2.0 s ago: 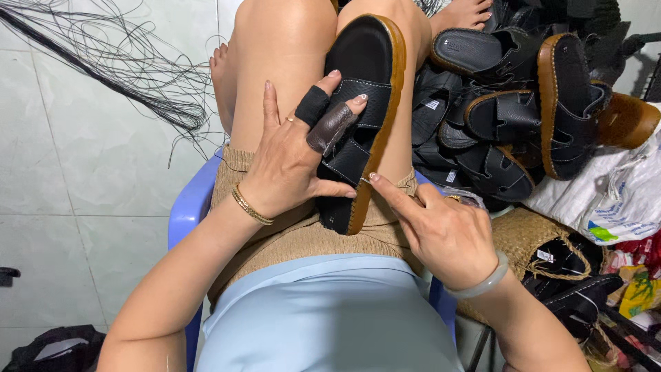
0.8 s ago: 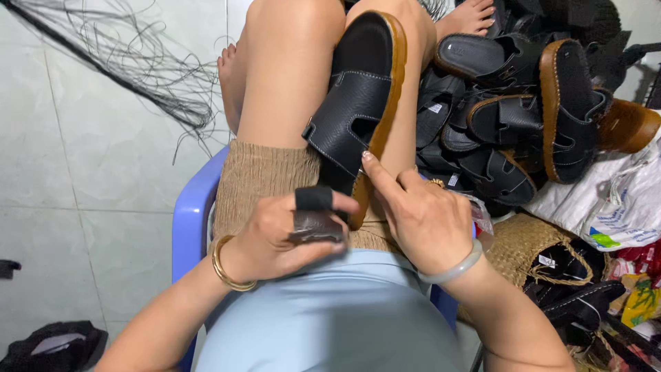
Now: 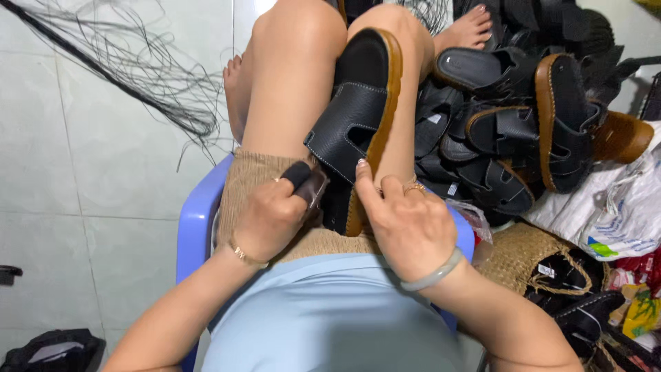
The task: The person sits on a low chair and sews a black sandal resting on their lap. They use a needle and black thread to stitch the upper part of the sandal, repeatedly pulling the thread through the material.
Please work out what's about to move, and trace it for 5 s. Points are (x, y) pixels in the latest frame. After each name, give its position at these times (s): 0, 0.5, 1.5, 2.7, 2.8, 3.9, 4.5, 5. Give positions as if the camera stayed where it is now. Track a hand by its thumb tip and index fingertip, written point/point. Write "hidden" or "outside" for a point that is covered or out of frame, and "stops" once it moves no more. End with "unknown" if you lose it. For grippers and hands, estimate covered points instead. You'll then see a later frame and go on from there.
stitching needle with handle: (374, 189) (376, 183) (386, 210) (464, 180) (496, 172) (430, 184) (388, 183) (388, 181)
black sewing thread: (318, 194) (315, 182) (329, 184) (287, 134) (287, 132) (285, 134) stops
left hand: (304, 189)/(297, 199) (316, 178)/(318, 177) (321, 186)/(315, 185) (211, 59)/(227, 70) (211, 56)/(228, 68) (287, 161)/(283, 155) (351, 229)/(353, 188) (353, 229)/(359, 187)
right hand: (386, 197)/(364, 168) (382, 190)/(373, 171) (381, 211)/(388, 217) (441, 167)/(442, 174) (472, 158)/(477, 163) (430, 195)/(423, 171) (411, 205)/(391, 182) (418, 211)/(390, 175)

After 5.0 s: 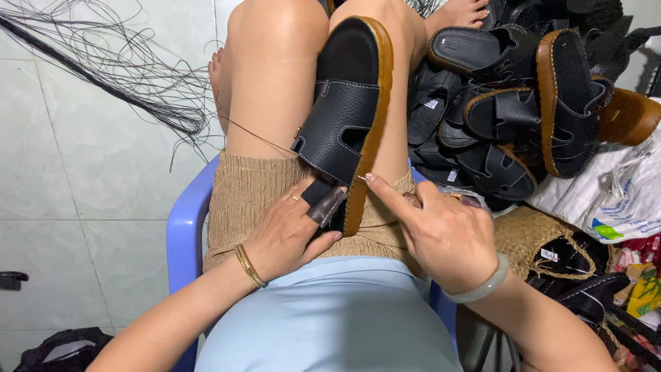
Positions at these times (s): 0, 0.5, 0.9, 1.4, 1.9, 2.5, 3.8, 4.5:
stitching needle with handle: (373, 184) (368, 187) (374, 185) (368, 186) (399, 180) (376, 184) stops
black sewing thread: (260, 138) (260, 138) (304, 220) (314, 194) (310, 195) (261, 174) (320, 218) (311, 186)
left hand: (341, 234)/(343, 191) (335, 234)/(337, 205) (282, 192)/(277, 204) (333, 191)/(332, 195) (302, 186)/(303, 179) (346, 225)/(307, 226) (321, 203)/(324, 200) (324, 185)/(327, 180)
right hand: (406, 213)/(375, 178) (376, 196)/(360, 178) (379, 198)/(367, 166) (369, 197)/(358, 163) (407, 199)/(397, 168) (397, 206)/(375, 177) (382, 198)/(367, 168) (386, 197)/(366, 166)

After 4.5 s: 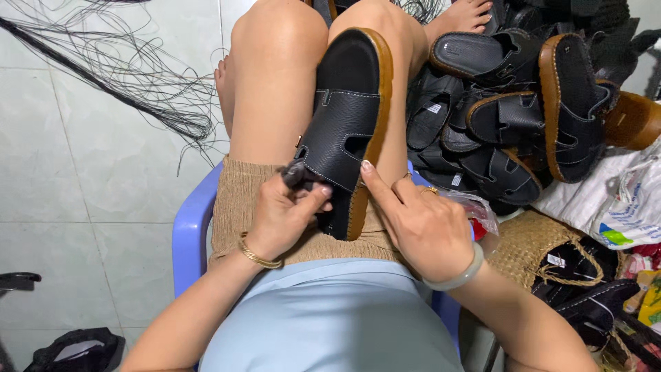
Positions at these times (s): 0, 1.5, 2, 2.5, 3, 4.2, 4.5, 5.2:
stitching needle with handle: (370, 188) (373, 191) (367, 186) (370, 191) (368, 187) (412, 189) (378, 185) (388, 193)
black sewing thread: (310, 191) (257, 177) (257, 177) (257, 173) (262, 156) (286, 211) (286, 167) (292, 178)
left hand: (323, 191)/(325, 186) (350, 223)/(307, 210) (352, 221)/(311, 203) (325, 224)/(318, 222) (334, 198)/(329, 199) (255, 219)/(243, 231) (219, 160)/(238, 176) (224, 155)/(242, 164)
right hand: (382, 203)/(363, 172) (392, 212)/(375, 183) (397, 204)/(373, 175) (368, 203)/(366, 167) (371, 192)/(360, 162) (383, 204)/(382, 182) (377, 191)/(381, 181) (382, 192)/(387, 192)

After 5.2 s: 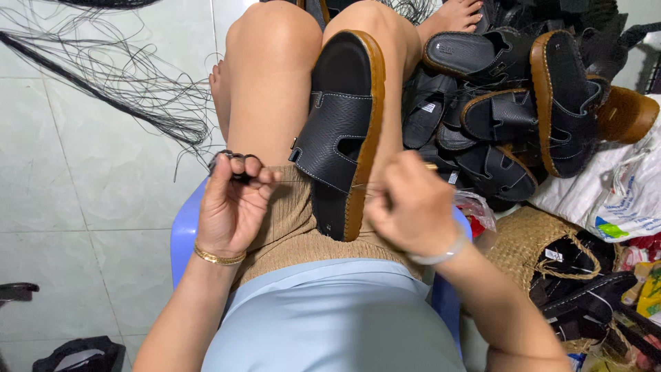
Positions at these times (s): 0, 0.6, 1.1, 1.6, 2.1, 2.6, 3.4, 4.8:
stitching needle with handle: (385, 193) (392, 213) (399, 192) (399, 189) (405, 188) (371, 191) (359, 192) (366, 188)
black sewing thread: (289, 181) (308, 201) (270, 178) (357, 185) (365, 185) (403, 175) (403, 175) (277, 164)
left hand: (221, 160)/(239, 168) (318, 201)/(295, 217) (295, 235)/(268, 250) (334, 236)/(324, 248) (306, 237)/(298, 244) (349, 207)/(349, 127) (353, 204)/(352, 119) (314, 191)/(312, 152)
right hand: (379, 192)/(384, 192) (376, 210)/(373, 211) (373, 187)/(376, 192) (371, 183)/(387, 197) (381, 188)/(391, 178) (387, 212)/(367, 182) (368, 205)/(350, 185) (380, 201)/(359, 174)

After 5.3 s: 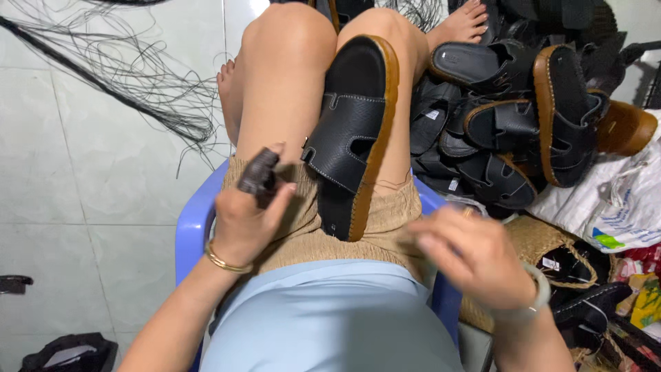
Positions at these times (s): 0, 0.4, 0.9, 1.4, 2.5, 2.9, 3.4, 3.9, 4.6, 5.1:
stitching needle with handle: (415, 236) (387, 230) (595, 216) (404, 194) (380, 191) (381, 185) (377, 182) (377, 185) (374, 185) (373, 181)
black sewing thread: (296, 172) (297, 173) (272, 170) (313, 197) (269, 160) (269, 160) (269, 160) (269, 161) (307, 181) (316, 191)
left hand: (295, 183)/(285, 181) (288, 178)/(287, 177) (130, 153)/(112, 130) (310, 247)/(320, 217) (339, 226)/(324, 219) (352, 220)/(334, 212) (361, 213)/(339, 211) (344, 206)/(327, 204) (311, 186)/(309, 180) (337, 185)/(340, 172)
right hand: (418, 240)/(402, 232) (377, 229)/(391, 233) (575, 194)/(586, 181) (377, 189)/(379, 193) (404, 209)/(385, 189) (403, 205)/(382, 184) (404, 205)/(375, 179) (374, 201)/(370, 176) (378, 193)/(366, 172) (384, 189)/(369, 169)

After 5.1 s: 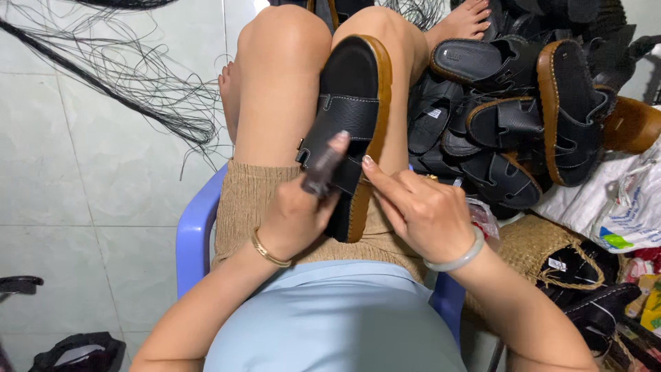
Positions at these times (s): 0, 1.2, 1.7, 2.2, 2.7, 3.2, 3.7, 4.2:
stitching needle with handle: (371, 183) (414, 189) (509, 176) (413, 182) (391, 186) (401, 191) (375, 187) (366, 183)
black sewing thread: (315, 193) (296, 166) (267, 169) (372, 179) (366, 177) (267, 170) (389, 255) (389, 255)
left hand: (335, 187)/(337, 174) (298, 185)/(285, 184) (209, 173)/(194, 161) (342, 254)/(357, 240) (343, 232)/(314, 244) (206, 164)/(191, 143) (356, 204)/(339, 120) (361, 203)/(347, 123)
right hand: (382, 192)/(366, 171) (390, 189)/(383, 188) (490, 169)/(490, 145) (389, 175)/(399, 186) (374, 174)/(387, 186) (400, 201)/(394, 177) (394, 207)/(375, 179) (373, 196)/(369, 177)

